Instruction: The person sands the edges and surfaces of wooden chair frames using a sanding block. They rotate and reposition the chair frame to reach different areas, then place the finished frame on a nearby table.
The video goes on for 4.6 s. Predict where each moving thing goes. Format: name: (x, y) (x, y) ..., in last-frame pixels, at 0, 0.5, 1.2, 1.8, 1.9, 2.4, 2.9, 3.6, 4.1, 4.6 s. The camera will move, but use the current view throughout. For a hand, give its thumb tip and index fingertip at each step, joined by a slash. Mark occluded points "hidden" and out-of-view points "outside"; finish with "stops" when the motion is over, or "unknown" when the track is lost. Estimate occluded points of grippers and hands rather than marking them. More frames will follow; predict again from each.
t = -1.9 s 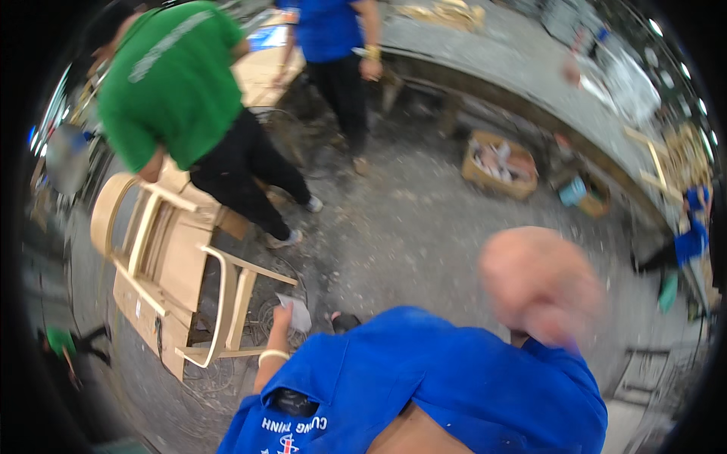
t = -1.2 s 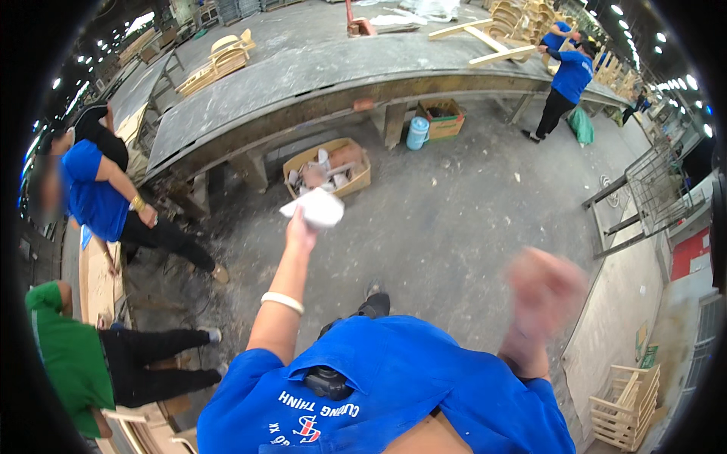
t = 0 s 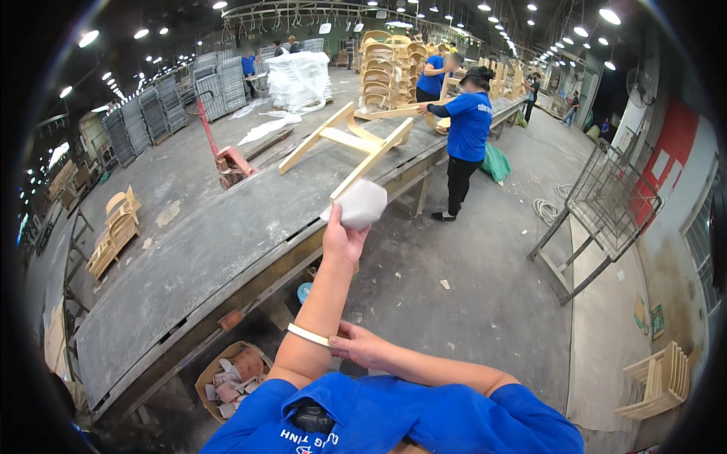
folded gray sandpaper sheet: (359, 203) (397, 177) (385, 179) (364, 191) (360, 189) (402, 159) (421, 158) (417, 169) (387, 146) (376, 146)
left hand: (333, 202)/(345, 198) (388, 165)/(392, 169) (370, 183)/(366, 185) (347, 214)/(343, 210) (345, 215)/(342, 210) (370, 189)/(375, 201) (377, 167)/(372, 160) (376, 171)/(369, 167) (379, 143)/(378, 143) (377, 143)/(378, 145)
right hand: (331, 337)/(320, 327) (344, 246)/(338, 238) (386, 172)/(383, 175) (358, 202)/(349, 199) (357, 202)/(346, 198) (386, 165)/(382, 157) (419, 156)/(420, 156) (420, 161)/(419, 171) (389, 145)/(388, 147) (384, 140)/(382, 139)

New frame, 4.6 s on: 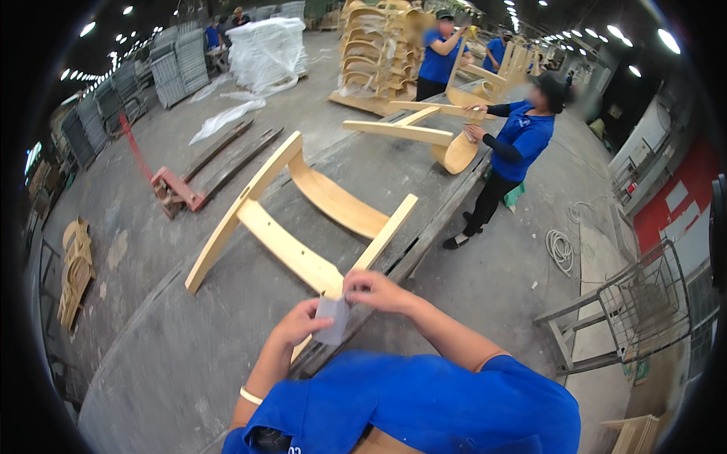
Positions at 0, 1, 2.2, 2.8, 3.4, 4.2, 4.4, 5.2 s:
folded gray sandpaper sheet: (331, 319) (309, 284) (330, 293) (339, 279) (323, 299) (323, 304) (277, 322) (385, 249)
left hand: (333, 319)/(338, 302) (319, 291)/(318, 282) (334, 291)/(328, 292) (344, 281)/(335, 283) (328, 299)/(322, 301) (326, 310)/(322, 310) (284, 329)/(279, 328) (264, 242)/(273, 250)
right hand: (350, 299)/(346, 294) (354, 258)/(352, 252) (351, 253)/(353, 252) (350, 252)/(355, 253) (351, 252)/(356, 253) (354, 251)/(358, 251) (349, 258)/(351, 251) (393, 245)/(388, 243)

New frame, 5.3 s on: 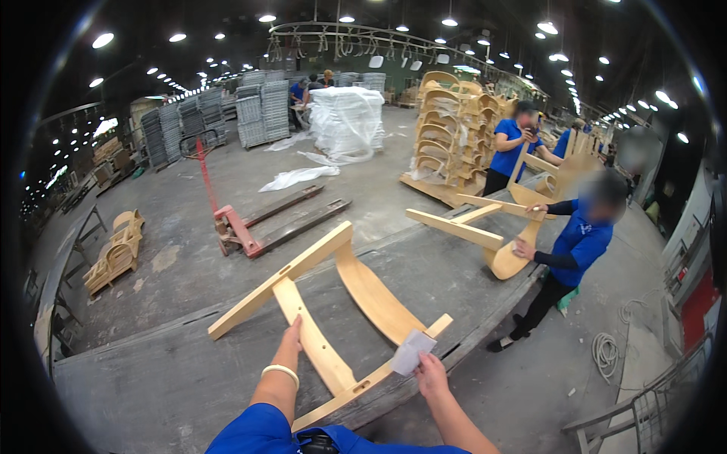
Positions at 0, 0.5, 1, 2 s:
folded gray sandpaper sheet: (412, 352) (426, 344) (364, 215) (322, 257)
light wooden chair back frame: (315, 337) (304, 355) (234, 313) (262, 354)
left hand: (299, 313)/(306, 320) (283, 326)/(287, 327) (178, 281)/(198, 270) (230, 355)/(242, 337)
right hand: (421, 353)/(418, 349) (435, 345)/(428, 340) (385, 223)/(379, 210) (340, 272)/(343, 259)

